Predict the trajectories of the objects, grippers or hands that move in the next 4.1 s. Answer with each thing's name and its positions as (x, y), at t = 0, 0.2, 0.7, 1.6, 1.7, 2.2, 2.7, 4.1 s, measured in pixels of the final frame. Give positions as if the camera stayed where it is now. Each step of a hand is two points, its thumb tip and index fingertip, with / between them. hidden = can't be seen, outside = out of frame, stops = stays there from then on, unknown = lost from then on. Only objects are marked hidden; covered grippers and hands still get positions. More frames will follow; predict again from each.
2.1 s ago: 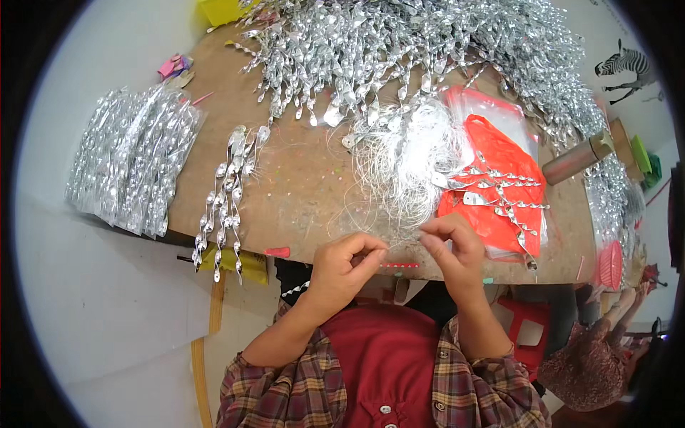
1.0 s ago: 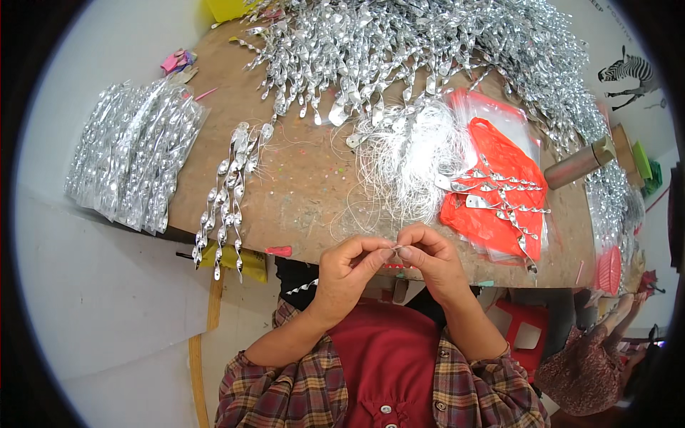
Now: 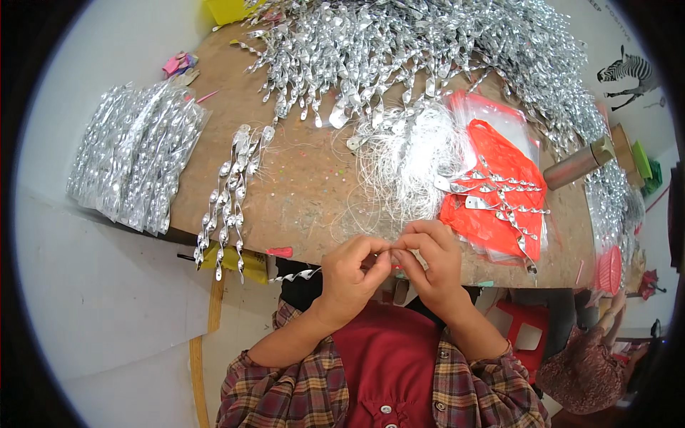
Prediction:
silver spiral rod: (307, 274) (301, 296) (304, 293) (308, 287) (308, 289) (300, 293) hidden hidden
thin white string: (391, 249) (396, 253) (400, 259) (399, 251) (401, 251) (408, 248) (400, 246) (395, 251)
right hand: (400, 249)/(402, 243) (403, 253)/(407, 247) (401, 255)/(400, 246) (407, 254)/(408, 249) (409, 252)/(409, 248) (428, 242)/(430, 238) (399, 262)/(393, 243) (411, 239)/(403, 241)

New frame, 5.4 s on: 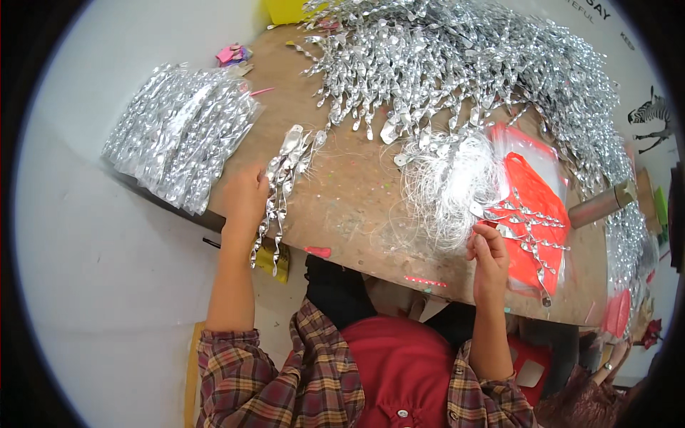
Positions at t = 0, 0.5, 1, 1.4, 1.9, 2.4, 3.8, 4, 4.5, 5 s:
silver spiral rod: (274, 171) (264, 185) (264, 185) (264, 185) (264, 185) (264, 185) hidden hidden hidden hidden
silver spiral rod: hidden hidden hidden hidden hidden hidden (410, 135) (345, 212) (421, 251) (423, 256)
thin white string: hidden hidden (396, 238) (436, 247) (441, 263) (436, 261) hidden hidden (449, 259) (450, 252)
left hand: (262, 179)/(264, 172) (362, 212)/(363, 202) (389, 239)/(392, 231) (402, 249)/(404, 250) (432, 269)/(437, 256) (423, 268)/(422, 264) (346, 90)/(348, 89) (327, 127)/(329, 121) (423, 257)/(431, 245) (428, 267)/(435, 246)
right hand: (480, 238)/(476, 229) (393, 260)/(391, 252) (394, 256)/(394, 252) (467, 242)/(465, 243) (449, 267)/(449, 265) (450, 265)/(450, 253) (446, 268)/(445, 265) (457, 262)/(455, 261) (454, 266)/(455, 263) (457, 259)/(456, 259)

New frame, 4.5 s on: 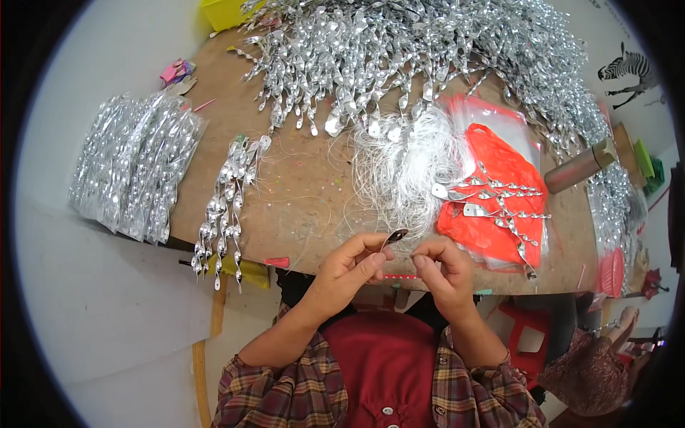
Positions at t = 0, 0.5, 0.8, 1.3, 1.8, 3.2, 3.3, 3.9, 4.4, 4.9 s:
silver spiral rod: (377, 250) (380, 256) (383, 258) (384, 269) (407, 283) (421, 264) (418, 268) (346, 286) (305, 299) (313, 291)
thin white string: (410, 255) (409, 246) (408, 246) (410, 255) (412, 276) (435, 250) (441, 251) (405, 259) (409, 262) (402, 260)
left hand: (380, 258)/(388, 242) (386, 267)/(393, 243) (388, 271)/(395, 245) (391, 282)/(399, 259) (395, 283)/(402, 272) (413, 271)/(418, 248) (415, 279)/(424, 258) (343, 294)/(351, 280) (396, 280)/(400, 268) (395, 265)/(395, 259)
right hand: (416, 261)/(417, 257) (418, 253)/(418, 254) (419, 251)/(418, 251) (415, 251)/(414, 248) (412, 278)/(411, 275) (446, 242)/(438, 242) (451, 240)/(444, 240) (447, 229)/(441, 231) (430, 241)/(426, 242) (411, 264)/(407, 255)

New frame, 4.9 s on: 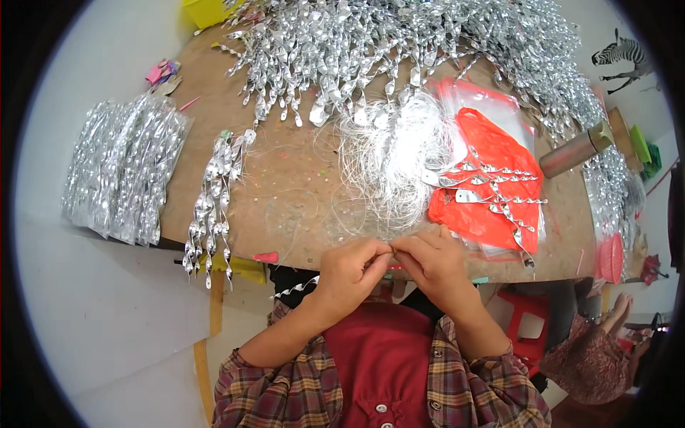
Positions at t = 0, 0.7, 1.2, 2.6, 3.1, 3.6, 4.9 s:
silver spiral rod: (302, 286) (290, 289) (296, 288) (291, 298) (288, 297) (280, 299) (203, 177)
left hand: (385, 256)/(385, 250) (375, 252)/(382, 246) (379, 255)/(379, 252) (383, 265)/(387, 256) (385, 259)/(390, 251) (371, 252)/(375, 262) (226, 176)/(218, 172)
right hand: (402, 254)/(397, 245) (396, 249)/(396, 248) (393, 255)/(392, 247) (410, 248)/(408, 243) (407, 247)/(406, 243) (403, 245)/(400, 243) (303, 271)/(298, 265)

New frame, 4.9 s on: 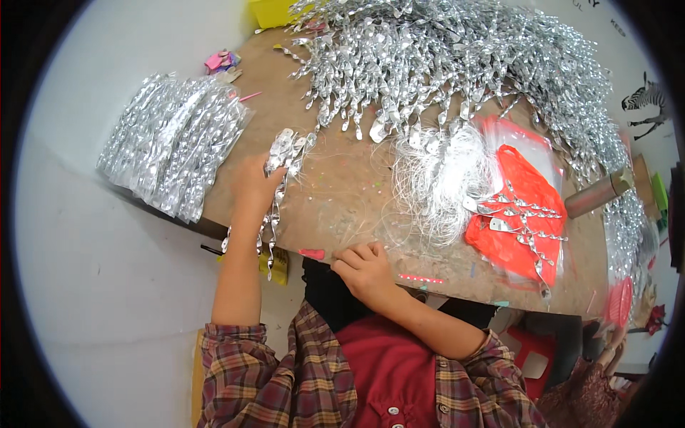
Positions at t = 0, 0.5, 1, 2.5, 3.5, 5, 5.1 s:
silver spiral rod: (270, 166) (247, 183) stops
silver spiral rod: hidden hidden hidden (400, 110) (372, 262) hidden hidden
thin white string: hidden hidden hidden hidden (468, 259) (452, 257) (453, 258)
left hand: (283, 171)/(274, 166) (307, 182)/(311, 160) (256, 157)/(258, 136) (391, 128)/(402, 123) (439, 260)/(454, 241) (451, 257)/(449, 256) (450, 258)/(448, 256)
right hand: (343, 273)/(340, 267) (363, 272)/(362, 267) (452, 246)/(454, 243) (515, 267)/(515, 264) (475, 265)/(478, 249) (461, 263)/(459, 260) (461, 263)/(460, 260)

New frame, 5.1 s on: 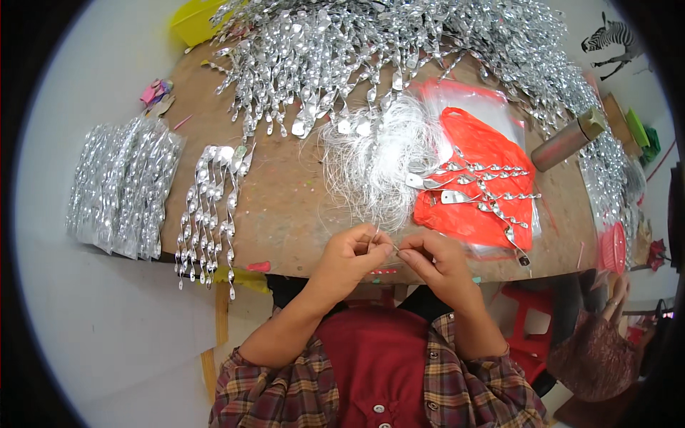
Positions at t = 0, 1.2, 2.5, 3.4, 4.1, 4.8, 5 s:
silver spiral rod: hidden (371, 243) (379, 264) (402, 257) (342, 267) (337, 290) hidden
thin white string: (395, 247) (396, 241) (395, 251) (406, 248) (388, 246) (383, 254) (375, 268)
left hand: (390, 249)/(389, 246) (381, 259)/(387, 227) (375, 255)/(382, 240) (398, 259)/(399, 242) (346, 271)/(353, 261) (339, 293)/(347, 280) (359, 297)/(370, 273)
right hand: (405, 251)/(404, 247) (410, 250)/(411, 248) (402, 253)/(400, 251) (415, 239)/(409, 236) (429, 216)/(424, 223) (418, 221)/(413, 225) (400, 239)/(395, 242)

